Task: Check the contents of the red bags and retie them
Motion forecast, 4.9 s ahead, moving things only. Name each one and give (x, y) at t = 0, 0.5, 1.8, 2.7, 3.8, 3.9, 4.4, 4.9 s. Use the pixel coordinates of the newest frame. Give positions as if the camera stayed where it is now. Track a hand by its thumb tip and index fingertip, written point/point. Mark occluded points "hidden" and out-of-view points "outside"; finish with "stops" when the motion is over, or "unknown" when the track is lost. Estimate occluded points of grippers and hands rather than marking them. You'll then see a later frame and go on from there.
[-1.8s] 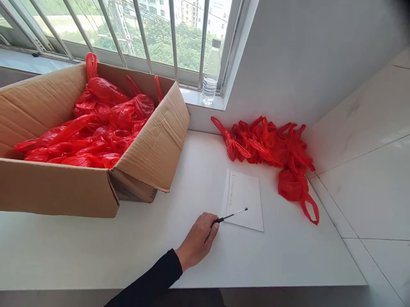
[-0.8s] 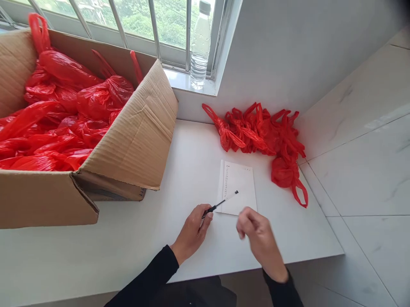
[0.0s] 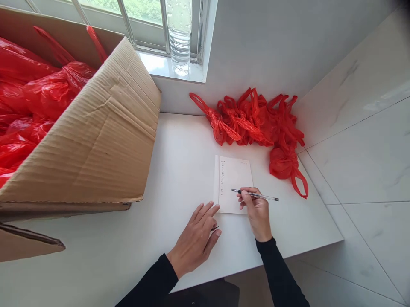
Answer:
clear pen with black grip: (255, 195) (248, 200) stops
right hand: (248, 190)/(244, 190) (232, 196)/(231, 194) (230, 199)/(228, 198) stops

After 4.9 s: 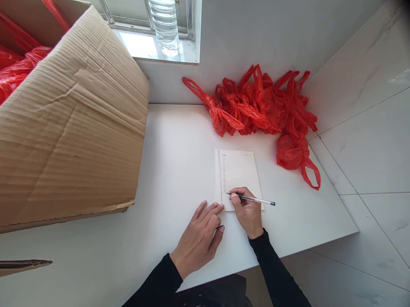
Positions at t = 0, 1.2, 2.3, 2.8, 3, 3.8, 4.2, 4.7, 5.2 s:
clear pen with black grip: (250, 199) (251, 198) (250, 199) (248, 198) (248, 198) (252, 201) (261, 238) (254, 222) (254, 226)
black pen cap: (220, 227) (220, 226) (219, 227) (220, 226) (220, 226) (220, 231) (198, 238) (188, 263) (215, 254)
left hand: (220, 228)/(221, 231) (220, 228)/(221, 233) (220, 228)/(220, 233) (220, 228)/(220, 233) (220, 227)/(221, 232) (216, 234)/(224, 235) (201, 245)/(207, 226) (187, 270)/(194, 278) (216, 256)/(220, 259)
right hand: (233, 194)/(231, 194) (233, 193)/(230, 194) (232, 194)/(229, 194) (231, 193)/(229, 192) (231, 193)/(228, 192) (235, 196)/(231, 195) (238, 223)/(234, 219) (236, 213)/(234, 211) (235, 217)/(232, 215)

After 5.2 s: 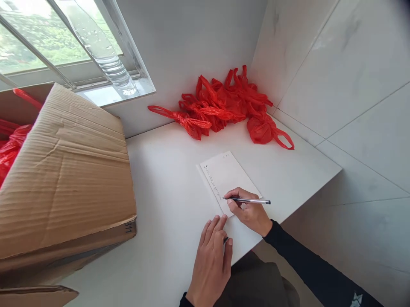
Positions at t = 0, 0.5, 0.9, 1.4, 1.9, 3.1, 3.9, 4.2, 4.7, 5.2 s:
clear pen with black grip: (247, 200) (242, 195) (242, 195) (243, 195) (243, 195) (244, 195) (244, 195) (246, 194) (256, 198) (250, 213)
left hand: (227, 241)/(231, 242) (225, 238)/(229, 240) (225, 238)/(230, 239) (225, 237)/(230, 238) (225, 238)/(230, 238) (226, 237)/(230, 238) (226, 237)/(230, 236) (226, 239)/(231, 239) (227, 240)/(231, 234) (217, 246)/(223, 258)
right hand: (229, 200)/(226, 199) (226, 199)/(223, 198) (227, 199)/(222, 199) (227, 198)/(222, 199) (227, 198)/(223, 199) (228, 198)/(224, 199) (228, 199)/(224, 200) (229, 197)/(226, 198) (235, 196)/(233, 196) (235, 218)/(234, 222)

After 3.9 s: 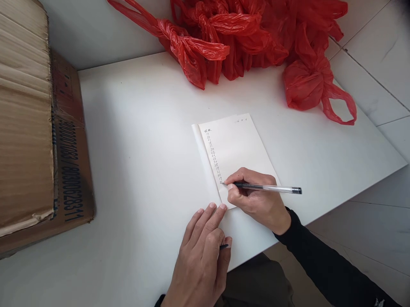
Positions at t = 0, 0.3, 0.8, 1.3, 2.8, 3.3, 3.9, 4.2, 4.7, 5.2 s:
clear pen with black grip: (262, 187) (267, 187) (278, 186) (263, 202) (253, 175) (254, 177) (257, 176) (256, 177) (280, 188) (253, 206)
black pen cap: (224, 246) (222, 247) (221, 246) (209, 256) (230, 235) (230, 234) (230, 233) (230, 234) (223, 236) (227, 247)
left hand: (221, 239)/(228, 242) (221, 245)/(229, 247) (224, 248)/(231, 243) (207, 266)/(215, 285) (227, 247)/(231, 242) (229, 245)/(231, 241) (228, 244)/(230, 241) (228, 245)/(231, 241) (224, 244)/(228, 241) (225, 251)/(235, 243)
right hand: (233, 188)/(227, 189) (236, 185)/(231, 187) (247, 188)/(244, 186) (245, 229)/(240, 232) (229, 192)/(224, 192) (229, 191)/(223, 192) (232, 191)/(226, 193) (231, 191)/(225, 193) (250, 201)/(240, 205) (233, 239)/(211, 241)

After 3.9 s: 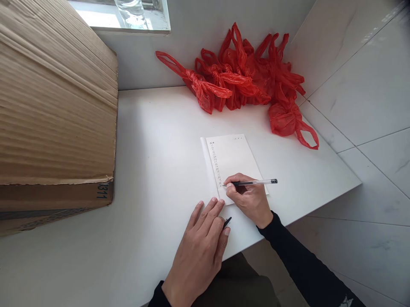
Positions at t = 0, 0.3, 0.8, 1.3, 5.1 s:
clear pen with black grip: (250, 182) (249, 183) (268, 193) (248, 205) (251, 132)
right hand: (230, 187)/(225, 187) (229, 187)/(224, 188) (243, 191)/(236, 194) (230, 212)/(213, 218) unknown

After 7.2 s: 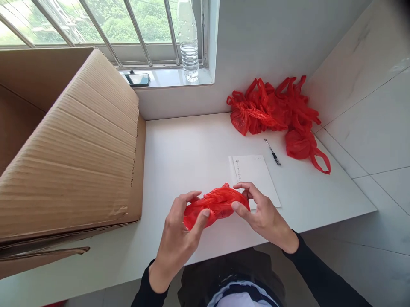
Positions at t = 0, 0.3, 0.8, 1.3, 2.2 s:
red plastic bag: (217, 206) (217, 208) (220, 210) (225, 204) (223, 203)
left hand: (204, 208)/(201, 197) (186, 203)/(185, 203) (194, 206)/(197, 205) (192, 204)/(189, 197) (201, 190)/(204, 189)
right hand: (234, 203)/(234, 192) (250, 189)/(249, 194) (256, 196)/(260, 210) (272, 199)/(271, 203) (226, 212)/(208, 208)

